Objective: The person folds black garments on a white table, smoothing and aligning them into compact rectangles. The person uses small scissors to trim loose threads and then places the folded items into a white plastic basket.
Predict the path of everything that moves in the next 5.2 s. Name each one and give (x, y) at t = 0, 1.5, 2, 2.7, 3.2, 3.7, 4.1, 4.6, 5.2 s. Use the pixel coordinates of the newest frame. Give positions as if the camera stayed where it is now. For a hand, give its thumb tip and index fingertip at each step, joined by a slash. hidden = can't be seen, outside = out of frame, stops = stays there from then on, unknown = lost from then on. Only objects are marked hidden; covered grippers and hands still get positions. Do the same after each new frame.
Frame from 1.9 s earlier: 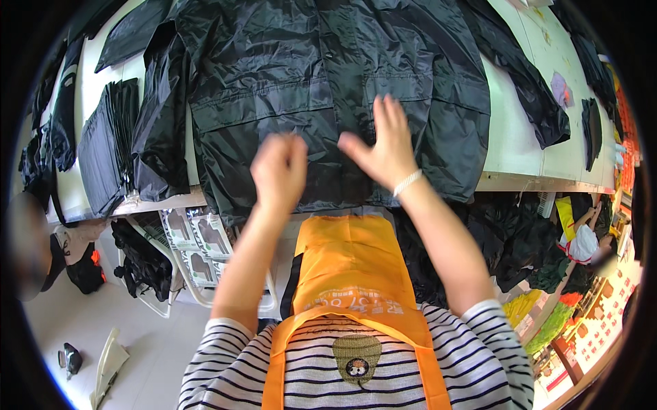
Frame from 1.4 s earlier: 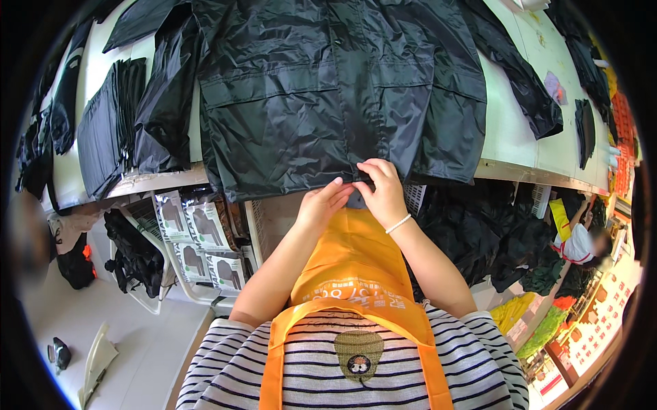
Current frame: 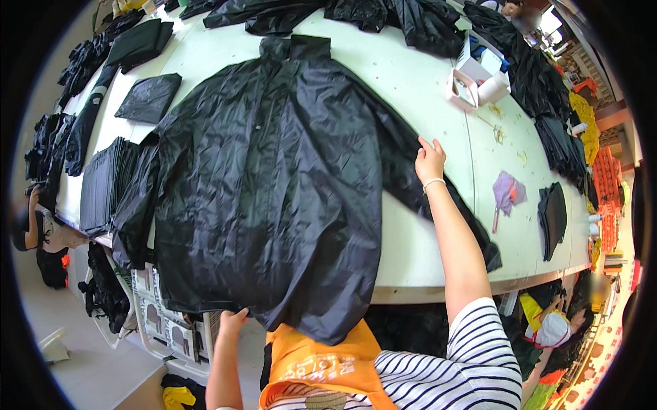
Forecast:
black rain jacket: (272, 179) (355, 374) (414, 397) (258, 179) (273, 170) (282, 165) (259, 149) (264, 174) (268, 203)
left hand: (246, 309)/(245, 316) outside (223, 404)/(210, 384) (190, 218)/(158, 214) (151, 133)/(136, 127) (198, 65)/(199, 75) (193, 148)/(179, 124) (186, 181)/(168, 168) (181, 223)/(164, 205)
right hand: (419, 150)/(421, 139) (432, 381)/(434, 372) (578, 327)/(593, 309) (318, 191)/(323, 163) (404, 133)/(418, 123) (462, 121)/(462, 128) (385, 155)/(404, 136) (370, 177)/(387, 158) (409, 268)/(427, 254)

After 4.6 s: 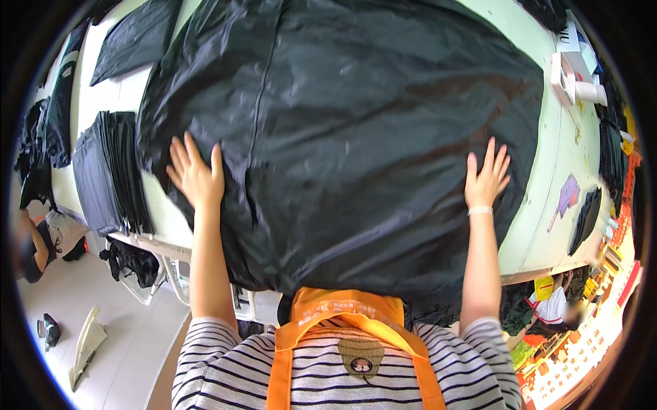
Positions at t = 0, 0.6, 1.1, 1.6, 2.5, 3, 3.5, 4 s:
black rain jacket: (344, 138) (353, 185) (355, 200) (344, 180) (356, 167) (362, 163) (394, 172) (413, 169)
left hand: (217, 147)/(185, 134) (221, 207)/(192, 188) (198, 215)/(181, 217) (202, 251)/(188, 251) (234, 256)/(240, 244) (217, 261)/(225, 252) (204, 276)/(217, 264) (229, 249)/(198, 243)
right hand: (469, 156)/(492, 140) (478, 257)/(497, 247) (546, 274)/(546, 262) (499, 243)/(515, 237) (419, 226)/(436, 203) (418, 235)/(442, 209) (469, 289)/(479, 279) (531, 187)/(523, 186)

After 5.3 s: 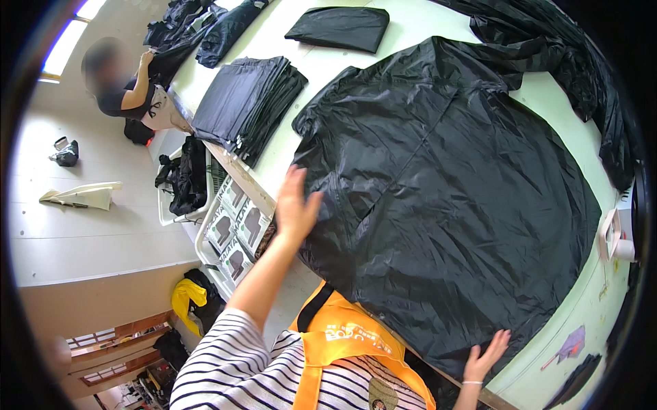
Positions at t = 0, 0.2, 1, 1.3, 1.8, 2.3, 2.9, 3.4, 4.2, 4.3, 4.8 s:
black rain jacket: (441, 200) (443, 209) (439, 238) (465, 196) (449, 184) (447, 195) (449, 204) (497, 223) (492, 220) (484, 209) (474, 193)
left hand: (318, 196)/(302, 176) (282, 225)/(267, 214) (250, 189)/(269, 197) (312, 75)/(321, 85) (305, 145)/(295, 142) (321, 146)/(308, 144) (322, 146)/(310, 144) (322, 152)/(329, 135) (453, 213)/(473, 182) stops
right hand: (477, 344)/(502, 331) (440, 371)/(471, 354) (512, 379)/(514, 376) (569, 308)/(569, 310) (537, 335)/(532, 342) (439, 323)/(439, 322) (390, 301)/(391, 317) (567, 303)/(575, 303) (555, 309)/(556, 309) (560, 309)/(562, 311) (523, 304)/(535, 289)

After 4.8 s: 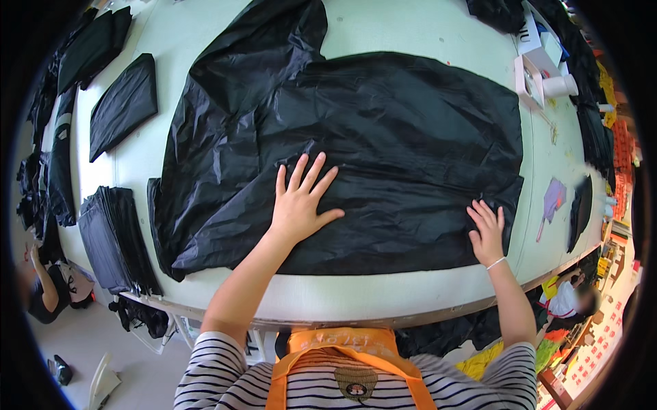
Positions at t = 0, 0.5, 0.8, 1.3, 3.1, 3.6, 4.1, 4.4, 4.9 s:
black rain jacket: (344, 169) (352, 171) (355, 196) (370, 237) (322, 253) (361, 293) (386, 234) (421, 233) (392, 230)
left hand: (340, 213)/(332, 166) (241, 74)/(215, 63) (184, 139)/(176, 130) (220, 283)/(208, 262) (167, 208)/(170, 194) (156, 229)/(160, 219) (301, 262)/(280, 210) (394, 268)/(394, 221) (442, 246)/(446, 208)
right hand: (472, 225)/(475, 204) (462, 103)/(456, 58) (507, 142)/(510, 128) (463, 260)/(464, 243) unknown

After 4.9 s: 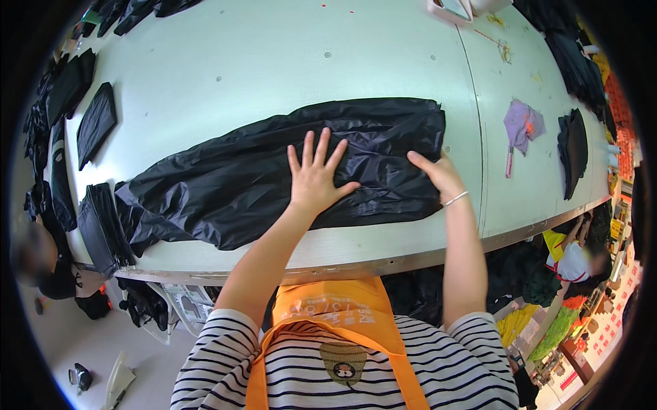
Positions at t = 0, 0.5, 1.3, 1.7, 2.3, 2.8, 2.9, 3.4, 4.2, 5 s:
black rain jacket: (293, 174) (227, 191) (215, 190) (218, 193) (181, 201) (189, 207) (193, 208) (170, 217) (166, 203) (169, 197)
folded black rain pants: (97, 123) (97, 123) (97, 123) (97, 123) (97, 123) (95, 132) (93, 135) (131, 156) (184, 212) (185, 212)
left hand: (356, 185)/(345, 141) (205, 163)/(252, 164) (223, 172)/(240, 176) (209, 172)/(225, 174) (225, 233)/(216, 178) (249, 235)/(241, 182) (253, 233)/(243, 182) (233, 227)/(233, 191) (155, 185)/(140, 174) (122, 227)/(128, 220)
right hand: (410, 155)/(424, 148) (245, 195)/(266, 153) (268, 175)/(279, 148) (264, 211)/(261, 181) (197, 136)/(202, 133) (121, 97)/(131, 90) (118, 102)/(126, 95) (190, 171)/(188, 158) (269, 183)/(275, 144) (236, 201)/(220, 174)

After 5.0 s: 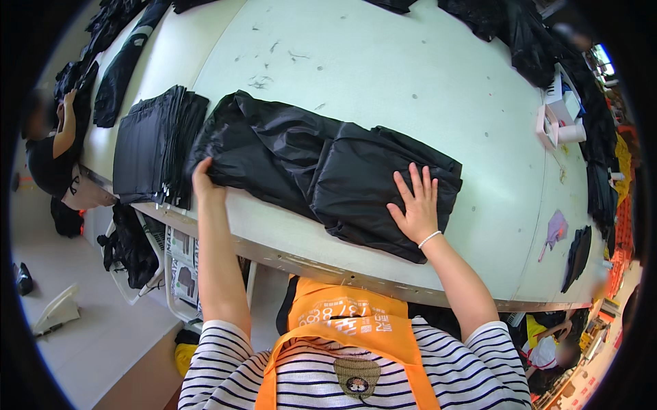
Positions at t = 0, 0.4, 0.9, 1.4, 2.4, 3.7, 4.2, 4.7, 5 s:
black rain jacket: (293, 159) (389, 181) (394, 187) (384, 238) (367, 213) (306, 164) (409, 333) (351, 303) (322, 250)
flat black storage pouch: (147, 147) (147, 147) (147, 147) (147, 147) (147, 147) (135, 140) (363, 196) (369, 191) (347, 173)
left hand: (205, 155)/(212, 152) (402, 243)/(404, 234) (394, 245)/(402, 242) (349, 275)/(309, 234) (347, 251)/(317, 240) (156, 144)/(156, 131) (331, 245)/(345, 227) (346, 211)/(356, 208) (317, 209)/(328, 207)
right hand: (389, 204)/(395, 174) (412, 200)/(407, 179) (451, 160)/(449, 156) (426, 267)/(437, 242) (383, 235)/(402, 208) (315, 219)/(318, 179) (379, 337)/(395, 329) (326, 359)/(350, 333) (325, 303)/(336, 267)

